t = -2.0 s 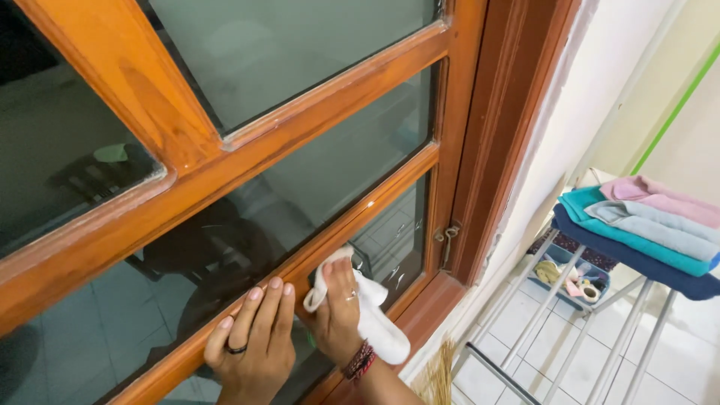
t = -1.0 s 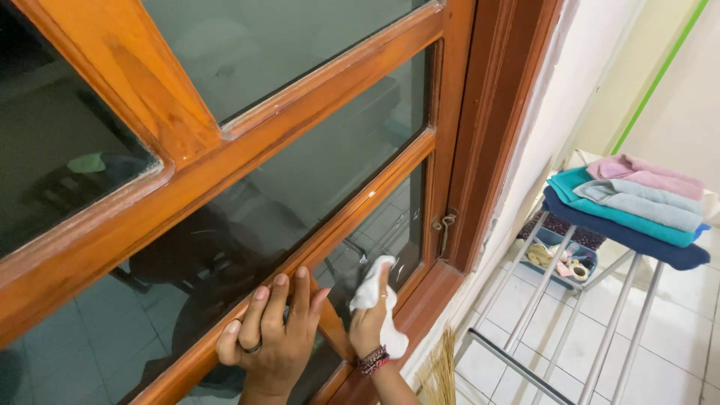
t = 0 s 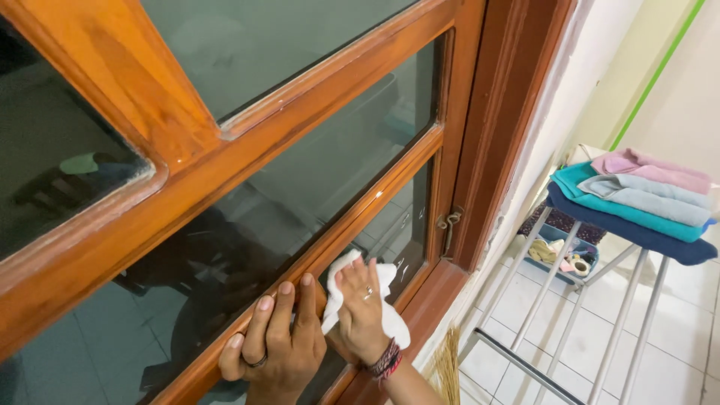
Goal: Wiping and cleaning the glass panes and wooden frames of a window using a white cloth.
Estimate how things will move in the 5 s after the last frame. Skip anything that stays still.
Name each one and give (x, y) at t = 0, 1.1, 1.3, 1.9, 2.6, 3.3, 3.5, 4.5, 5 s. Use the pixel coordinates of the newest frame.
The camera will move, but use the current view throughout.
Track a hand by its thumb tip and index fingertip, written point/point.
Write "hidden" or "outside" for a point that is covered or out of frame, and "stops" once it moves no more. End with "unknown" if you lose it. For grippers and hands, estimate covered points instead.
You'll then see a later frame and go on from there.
white cloth: (367, 294) (389, 243) (373, 282) (398, 231) (394, 262) (443, 179) (394, 241) (428, 237) (490, 138)
left hand: (312, 295)/(306, 283) (312, 291)/(305, 282) (312, 294)/(304, 282) (314, 291)/(305, 274) (328, 297)/(308, 270) (341, 321)/(307, 275) (304, 305)/(302, 287) (348, 324)/(307, 274) (341, 332)/(306, 285)
right hand: (346, 291)/(336, 270) (389, 239)/(416, 193) (339, 279)/(360, 241) (387, 223)/(415, 192) (350, 254)/(376, 210) (412, 170)/(429, 134) (349, 275)/(352, 237) (421, 223)/(442, 193) (464, 137)/(492, 98)

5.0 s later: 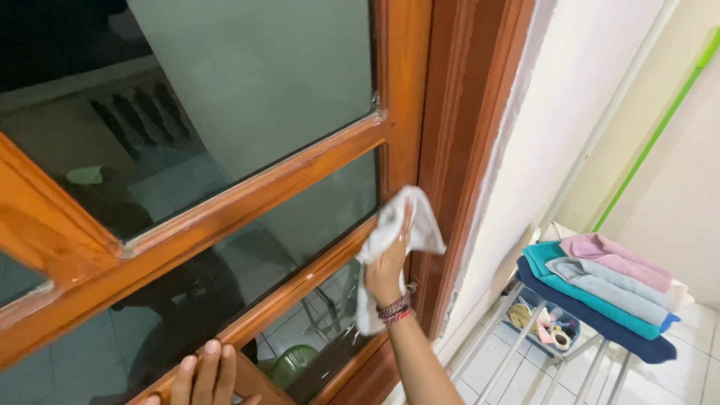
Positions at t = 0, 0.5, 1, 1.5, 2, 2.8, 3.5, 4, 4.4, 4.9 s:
white cloth: (398, 237) (398, 215) (401, 286) (410, 189) (402, 256) (400, 248) (397, 265) (389, 257) (419, 203) (415, 288)
left hand: (250, 395)/(225, 347) (261, 378)/(238, 334) (275, 335)/(273, 315) (290, 362)/(277, 315) (293, 350)/(277, 309) (329, 290)/(334, 245) (319, 295)/(331, 249) (308, 300)/(339, 250) (300, 297)/(335, 251) (337, 265)/(351, 222)
right hand: (376, 234)/(404, 203) (383, 205)/(392, 174) (387, 277)/(411, 256) (390, 175)/(404, 141) (391, 248)/(410, 220) (395, 242)/(396, 213) (388, 253)/(408, 227) (381, 243)/(398, 215) (406, 182)/(409, 152) (407, 282)/(396, 260)

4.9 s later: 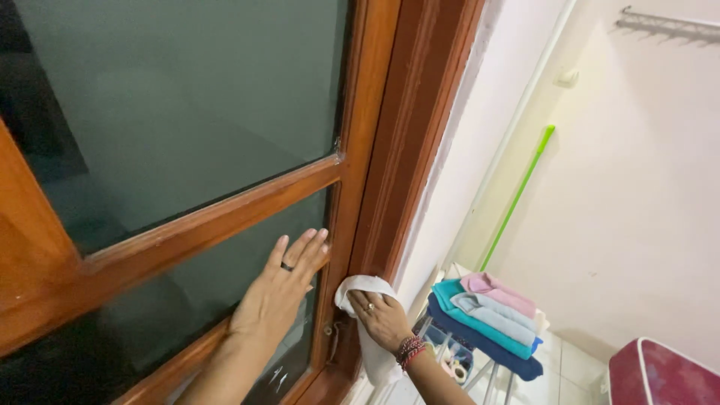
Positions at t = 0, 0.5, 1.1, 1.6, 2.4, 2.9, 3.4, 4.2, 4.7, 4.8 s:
white cloth: (369, 315) (372, 282) (393, 214) (391, 214) (381, 313) (357, 242) (381, 298) (383, 321) (349, 293) (342, 316)
left hand: (308, 288)/(327, 247) (295, 288)/(323, 244) (295, 283)/(326, 243) (300, 293)/(326, 245) (306, 287)/(332, 243) (326, 281)/(334, 236) (322, 278)/(344, 241) (323, 280)/(345, 243) (257, 380)/(265, 339) outside/(232, 368)
right hand: (361, 309)/(353, 287) (366, 258)/(380, 240) (390, 194)/(400, 171) (389, 191)/(394, 173) (401, 292)/(398, 271) (352, 238)/(356, 206) (394, 288)/(391, 265) (379, 329)/(375, 313) (342, 298)/(352, 271) (334, 320)/(342, 290)

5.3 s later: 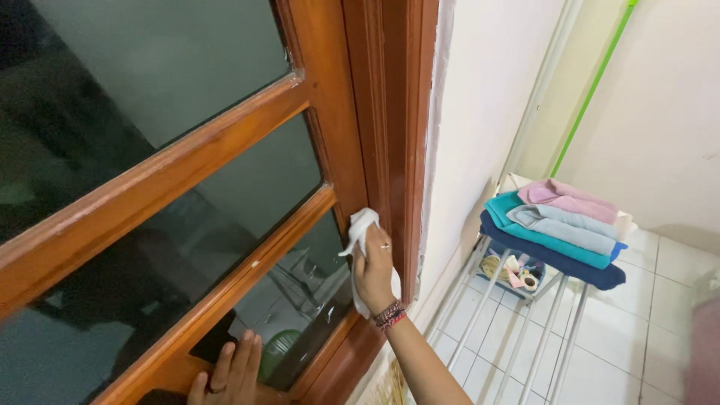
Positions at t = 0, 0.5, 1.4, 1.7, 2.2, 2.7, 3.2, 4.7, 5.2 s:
white cloth: (367, 247) (354, 252) (275, 366) (306, 384) (266, 343) (314, 362) (313, 295) (290, 353) (296, 377)
left hand: (256, 370)/(253, 341) (251, 372)/(244, 356) outside/(202, 398) outside/(234, 375) outside/(237, 372) outside/(241, 365) outside/(253, 350) (240, 377)/(214, 364) (235, 382)/(210, 366)
right hand: (360, 245)/(362, 222) (353, 253)/(346, 243) (232, 376)/(227, 357) (279, 400)/(275, 391) (240, 357)/(244, 334) (314, 344)/(323, 327) (291, 300)/(296, 271) (264, 363)/(272, 332) (273, 386)/(271, 363)

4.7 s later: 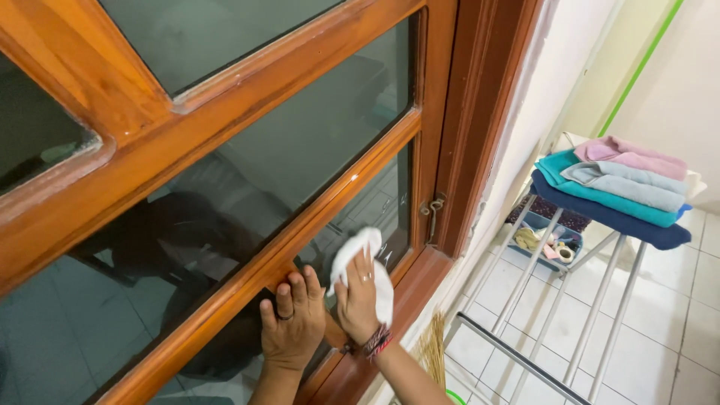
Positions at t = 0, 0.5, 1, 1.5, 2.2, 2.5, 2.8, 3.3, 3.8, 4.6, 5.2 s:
white cloth: (363, 270) (363, 298) (360, 250) (379, 235) (380, 218) (360, 263) (356, 283) (368, 240) (349, 274) (355, 306) (357, 238)
left hand: (321, 286)/(305, 264) (319, 288)/(302, 266) (320, 287)/(304, 266) (323, 290)/(305, 265) (326, 289)/(307, 265) (324, 290)/(305, 266) (318, 293)/(305, 265) (314, 292)/(305, 265) (314, 290)/(305, 263) (323, 296)/(303, 268) (347, 318)/(302, 267)
right hand: (339, 279)/(346, 249) (341, 306)/(339, 285) (339, 266)/(337, 244) (363, 235)/(380, 208) (372, 210)/(383, 190) (344, 262)/(346, 236) (340, 287)/(335, 263) (360, 245)/(361, 213) (342, 281)/(336, 255) (327, 305)/(322, 291) (332, 247)/(335, 216)

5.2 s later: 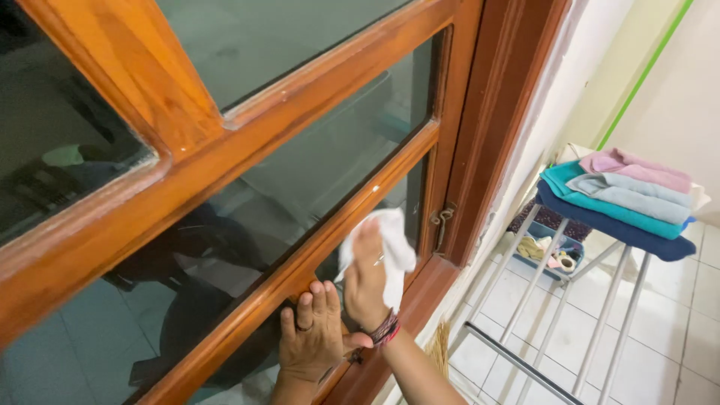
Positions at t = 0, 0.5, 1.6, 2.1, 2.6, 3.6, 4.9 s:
white cloth: (379, 252) (391, 322) (376, 279) (404, 232) (414, 233) (451, 208) (443, 221)
left hand: (370, 336)/(326, 282) (371, 337)/(327, 282) (368, 330)/(325, 285) (367, 325)/(325, 281) (367, 324)/(331, 283) (362, 318)/(329, 284) (358, 307)/(328, 284)
right hand: (354, 261)/(358, 229) (368, 328)/(368, 304) (358, 279)/(367, 245) (384, 229)/(400, 197) (395, 217)/(411, 179) (437, 208)/(437, 175) (427, 226)/(434, 194)

